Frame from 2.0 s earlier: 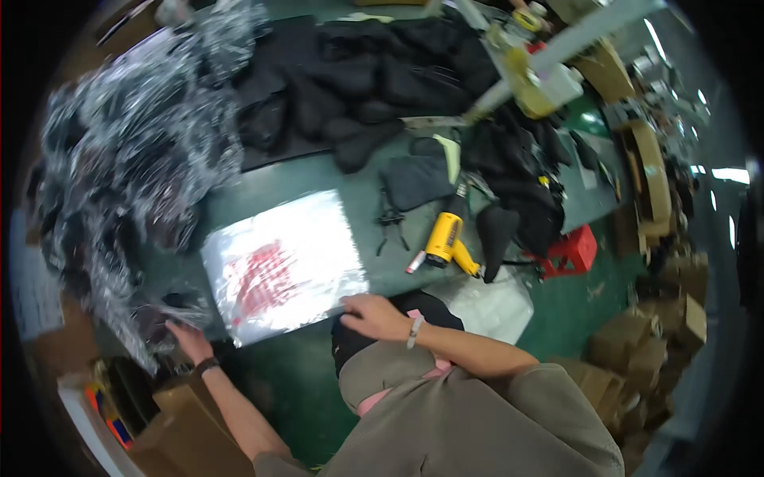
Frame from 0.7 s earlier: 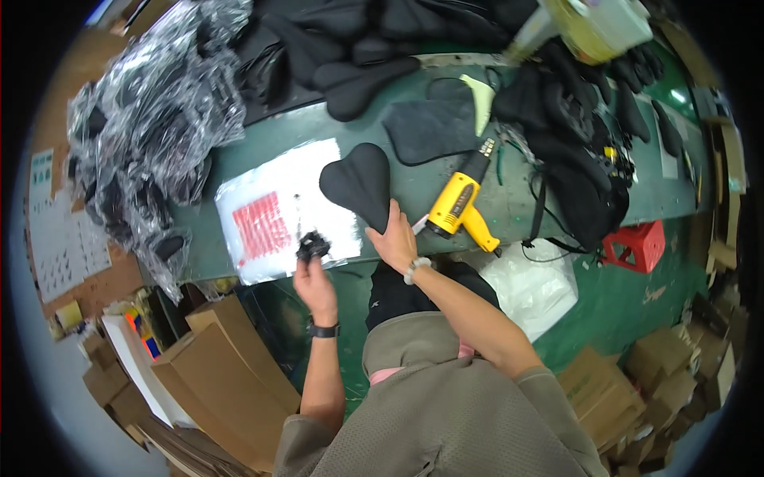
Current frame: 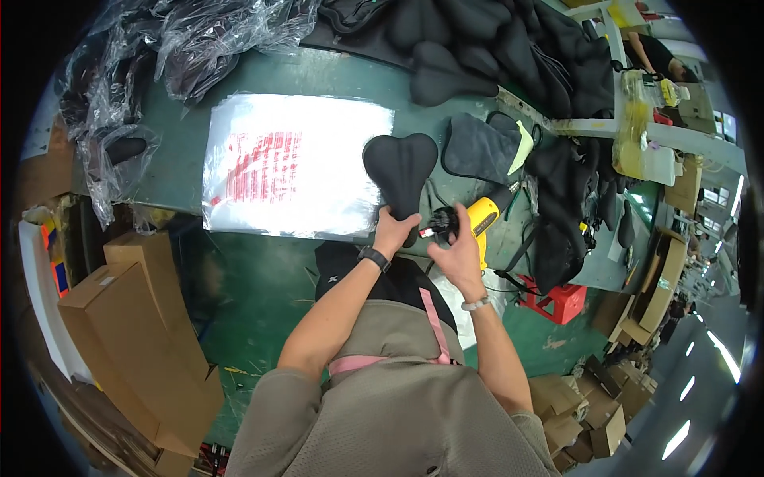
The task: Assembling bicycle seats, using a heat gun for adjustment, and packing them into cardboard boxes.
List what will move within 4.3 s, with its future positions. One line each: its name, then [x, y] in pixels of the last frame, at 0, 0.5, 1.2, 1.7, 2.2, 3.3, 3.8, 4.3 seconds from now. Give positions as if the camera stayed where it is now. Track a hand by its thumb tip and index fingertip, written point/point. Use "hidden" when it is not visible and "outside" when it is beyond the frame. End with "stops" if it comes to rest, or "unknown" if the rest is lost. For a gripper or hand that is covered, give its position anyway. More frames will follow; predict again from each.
black metal clamp tool: [443, 223] [408, 211] [413, 210] [414, 203] [412, 206] [413, 189] [412, 194] [412, 188]
left hand: [414, 215]/[398, 209] [399, 206]/[415, 221] [404, 207]/[423, 225] [406, 211]/[421, 230] [405, 210]/[423, 226] [408, 217]/[419, 230] [397, 215]/[417, 225] [408, 218]/[421, 231]
right hand: [438, 244]/[461, 208] [411, 236]/[426, 201] [417, 226]/[432, 194] [417, 226]/[429, 191] [418, 228]/[428, 192] [411, 213]/[425, 182] [407, 217]/[422, 185] [416, 211]/[422, 185]

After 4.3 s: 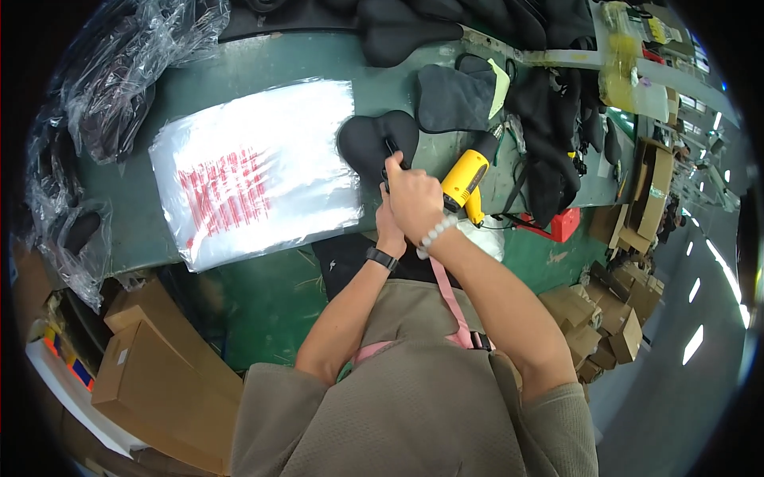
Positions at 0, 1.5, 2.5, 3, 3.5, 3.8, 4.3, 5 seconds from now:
black bicycle saddle: [378, 147] [369, 155] [369, 158] [351, 148] [449, 154] [477, 153] [516, 197] [500, 184]
black metal clamp tool: [390, 169] [390, 203] [403, 135] [408, 112] stops
left hand: [390, 192]/[406, 198] [361, 196]/[390, 204] [361, 193]/[392, 203] [343, 194]/[394, 198] [431, 185]/[467, 211] [463, 205]/[487, 220] [494, 232]/[488, 229] [463, 243]/[446, 242]
right hand: [399, 190]/[399, 160] [389, 223]/[410, 192] [397, 155]/[420, 131] [402, 212]/[405, 194] [447, 265]/[460, 212] [472, 277]/[482, 217] [536, 261]/[530, 221] [495, 208]/[504, 199]

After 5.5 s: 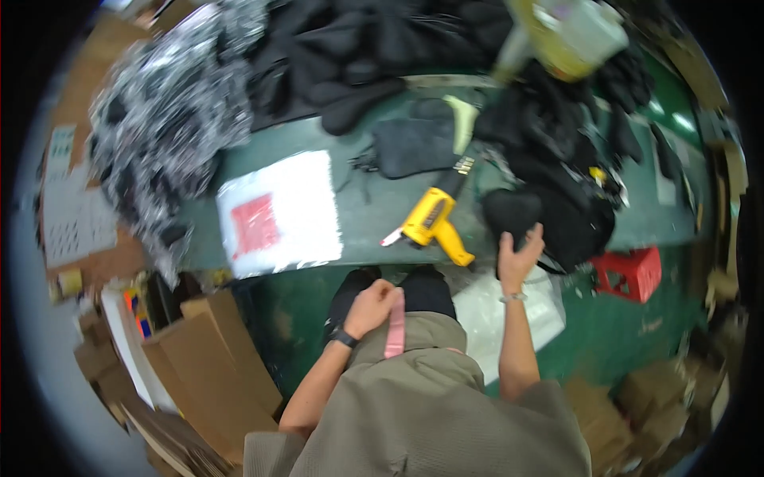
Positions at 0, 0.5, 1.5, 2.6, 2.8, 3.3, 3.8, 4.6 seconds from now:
black bicycle saddle: [352, 103] [352, 103] [341, 105] [228, 221] [283, 248] [349, 243] [303, 212] [291, 193]
left hand: [398, 291]/[391, 291] [323, 291]/[320, 292] [258, 269]/[260, 271] [218, 234]/[234, 230] [274, 233]/[284, 239] [313, 218]/[314, 220] [314, 216]/[320, 223] [306, 219]/[311, 221]
right hand: [505, 234]/[536, 225] [334, 269]/[340, 251] [333, 141]/[358, 111] [283, 181]/[287, 178] [318, 270]/[328, 264] [360, 284]/[366, 284] [327, 268]/[334, 229] [312, 258]/[325, 217]

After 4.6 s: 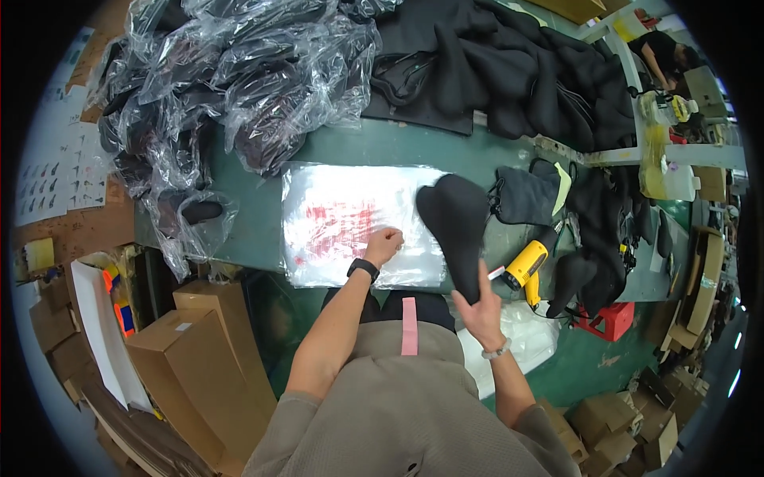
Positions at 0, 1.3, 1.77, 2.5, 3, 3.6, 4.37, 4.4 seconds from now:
black bicycle saddle: [456, 223] [469, 215] [398, 249] [195, 325] [168, 444] [242, 416] [217, 422] [217, 422]
clear plastic bag with red print: [361, 225] [320, 232] [318, 234] [190, 331] [171, 434] [251, 417] [227, 422] [227, 422]
saddle in a clear bag: [189, 211] [189, 211] [189, 211] [189, 211] [202, 157] [161, 371] [235, 412] [235, 412]
long open cardboard box: [201, 372] [201, 372] [201, 372] [201, 372] [201, 372] [201, 372] [192, 394] [200, 389]
left hand: [402, 235]/[403, 238] [370, 240]/[372, 238] [366, 223]/[371, 222] [200, 344]/[208, 334] [186, 439]/[187, 444] [258, 420]/[258, 430] [235, 468]/[234, 476] [243, 468]/[244, 475]
right hand: [455, 293]/[482, 257] [441, 296]/[481, 266] [418, 300]/[423, 267] [238, 367]/[221, 343] [225, 197]/[216, 167] [163, 367]/[150, 363] [155, 347]/[140, 341] [161, 337]/[151, 329]

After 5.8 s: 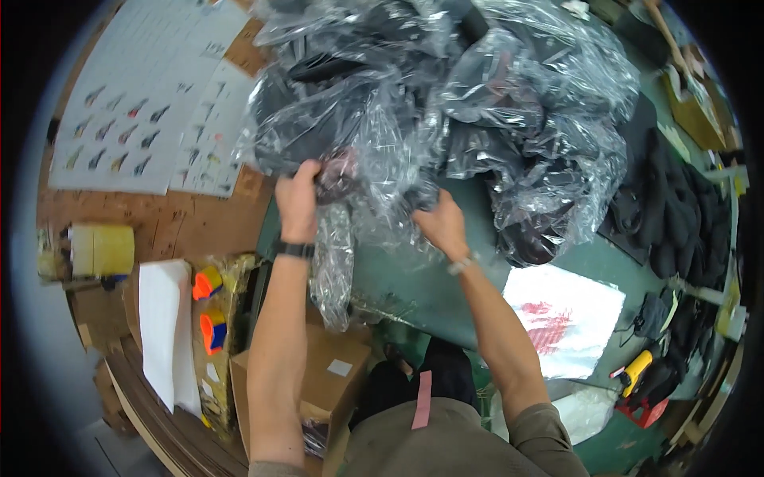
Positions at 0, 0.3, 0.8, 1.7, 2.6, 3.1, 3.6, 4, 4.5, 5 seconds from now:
saddle in a clear bag: [316, 134] [206, 373] [280, 437] [266, 440] stops
saddle in a clear bag: [406, 155] [469, 255] [319, 359] [371, 356] [314, 407] hidden hidden hidden [339, 407] [339, 407]
saddle in a clear bag: [561, 173] hidden hidden hidden hidden [571, 201] [470, 299] [322, 394] [275, 445] [313, 391]
saddle in a clear bag: [531, 227] [531, 227] [531, 227] [531, 227] [531, 227] [531, 227] [531, 227] [521, 210] [437, 314] [311, 397]
left hand: [315, 168]/[317, 169] [214, 408]/[207, 396] [298, 437]/[285, 431] [332, 449]/[333, 445] [294, 422]/[287, 417] [352, 361]/[346, 348] [444, 275]/[463, 284] [313, 395]/[325, 388] [291, 426]/[285, 419] [357, 378]/[357, 370]
right hand: [419, 215]/[438, 193] [461, 325]/[463, 296] [293, 426]/[284, 401] [335, 419]/[329, 404] [279, 429]/[274, 417] [549, 213]/[578, 217] [469, 336]/[472, 310] [499, 207]/[508, 206] [415, 302]/[429, 265] [302, 395]/[306, 375]

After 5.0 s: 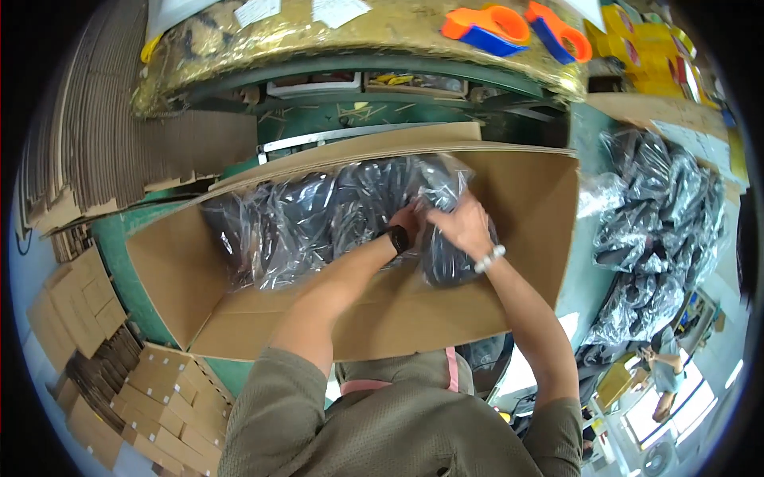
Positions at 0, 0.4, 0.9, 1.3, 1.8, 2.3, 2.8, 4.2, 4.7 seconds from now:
saddle in a clear bag: [292, 227] [289, 241] [284, 245] [278, 244] hidden hidden hidden hidden hidden
saddle in a clear bag: [400, 203] [365, 215] [365, 215] [365, 215] hidden hidden hidden hidden hidden
saddle in a clear bag: [451, 233] [446, 229] [447, 233] [422, 235] [479, 222] hidden hidden hidden hidden
saddle in a clear bag: [623, 247] [623, 247] [623, 247] [623, 247] [623, 247] [618, 242] [588, 281] [473, 206] [473, 206]
long open cardboard box: [364, 244] [364, 244] [364, 244] [364, 244] [364, 244] [364, 244] [364, 244] [372, 241] [374, 231]
left hand: [416, 231]/[417, 223] [275, 232]/[264, 228] [288, 223]/[280, 221] [277, 222]/[253, 222] [306, 214]/[295, 196] [547, 261]/[555, 253] [610, 283]/[610, 251] [524, 13]/outside outside
right hand: [431, 211]/[455, 197] [434, 207]/[445, 197] [435, 203]/[450, 193] [411, 205]/[429, 196] [432, 232]/[441, 210] [616, 250]/[630, 267] [573, 312]/[587, 311] [531, 280]/[537, 268] [536, 274]/[541, 265]

